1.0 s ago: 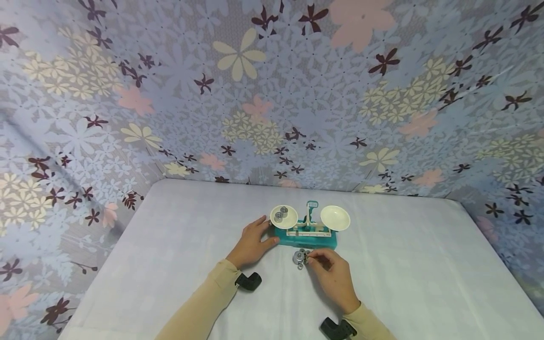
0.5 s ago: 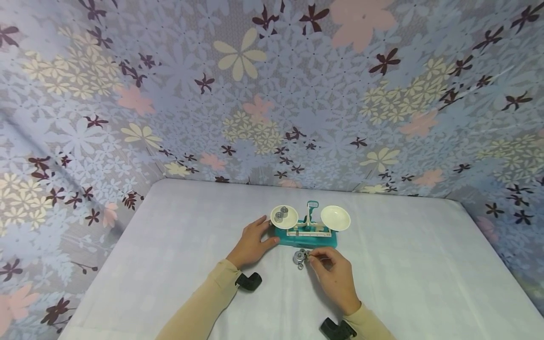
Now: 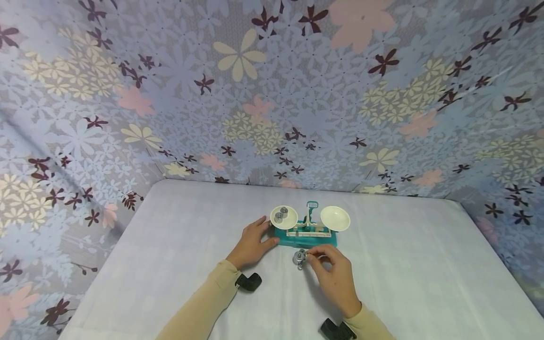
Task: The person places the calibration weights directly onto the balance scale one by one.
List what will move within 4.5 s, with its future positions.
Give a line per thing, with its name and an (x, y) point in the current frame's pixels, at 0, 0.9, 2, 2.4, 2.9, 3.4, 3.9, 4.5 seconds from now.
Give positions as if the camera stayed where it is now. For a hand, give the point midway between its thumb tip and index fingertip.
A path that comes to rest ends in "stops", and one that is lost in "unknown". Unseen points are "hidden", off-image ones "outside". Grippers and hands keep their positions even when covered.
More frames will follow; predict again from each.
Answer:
small steel calibration weight: (306, 256) (301, 248) (294, 231) (292, 228) (291, 224) (290, 221) stops
right hand: (314, 253) (309, 244) (301, 230) (299, 226) (299, 222) (297, 218) stops

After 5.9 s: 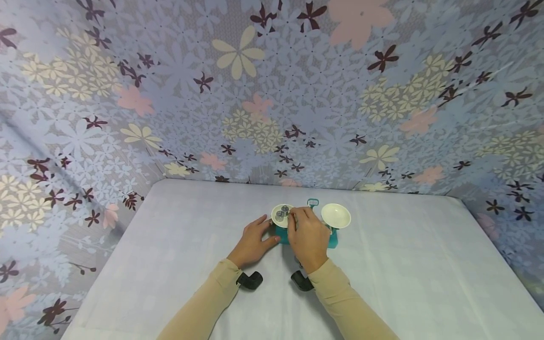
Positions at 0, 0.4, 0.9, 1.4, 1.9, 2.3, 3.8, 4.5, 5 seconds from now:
right hand: (297, 213) (297, 214) (300, 219) (304, 225) (310, 231) (314, 236) (317, 248) stops

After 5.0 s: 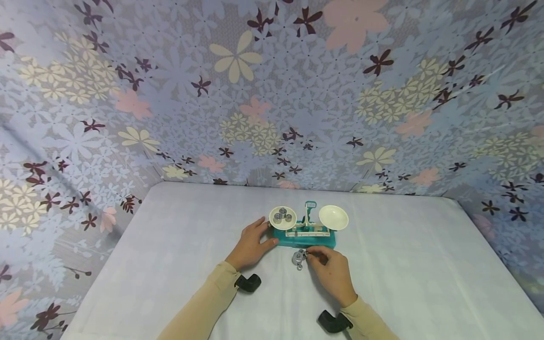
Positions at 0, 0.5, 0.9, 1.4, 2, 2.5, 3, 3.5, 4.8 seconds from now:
small steel calibration weight: (305, 254) (305, 254) (305, 254) (305, 254) (308, 258) (308, 256) (309, 251) (306, 248) (293, 238)
right hand: (314, 252) (314, 251) (315, 252) (316, 251) (317, 254) (318, 253) (317, 248) (313, 245) (300, 236)

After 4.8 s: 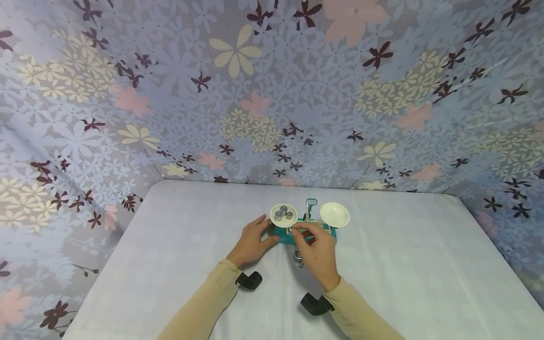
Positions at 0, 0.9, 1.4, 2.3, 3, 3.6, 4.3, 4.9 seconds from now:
small steel calibration weight: (292, 230) (287, 221) stops
right hand: (299, 228) (294, 217) (292, 215) (291, 215) (294, 215) (302, 222) (309, 233) (308, 243)

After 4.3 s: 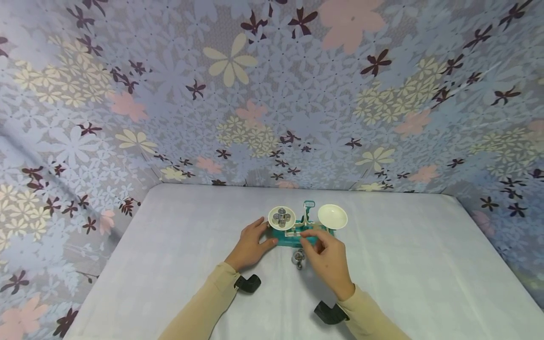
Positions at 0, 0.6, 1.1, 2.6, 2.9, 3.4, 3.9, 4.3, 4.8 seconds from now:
right hand: (307, 237) (307, 247) (306, 250) (302, 258) (302, 259) (300, 259) (300, 257) (297, 257) (298, 250)

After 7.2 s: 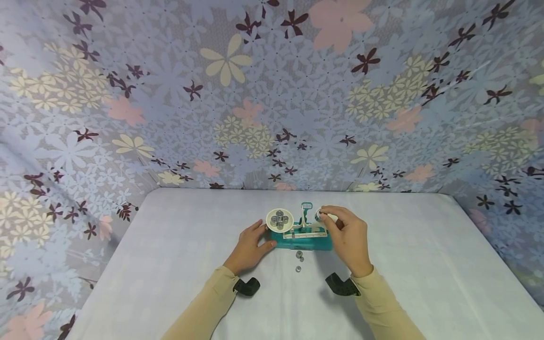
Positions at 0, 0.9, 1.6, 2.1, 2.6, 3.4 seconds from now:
right hand: (326, 212) (334, 208) stops

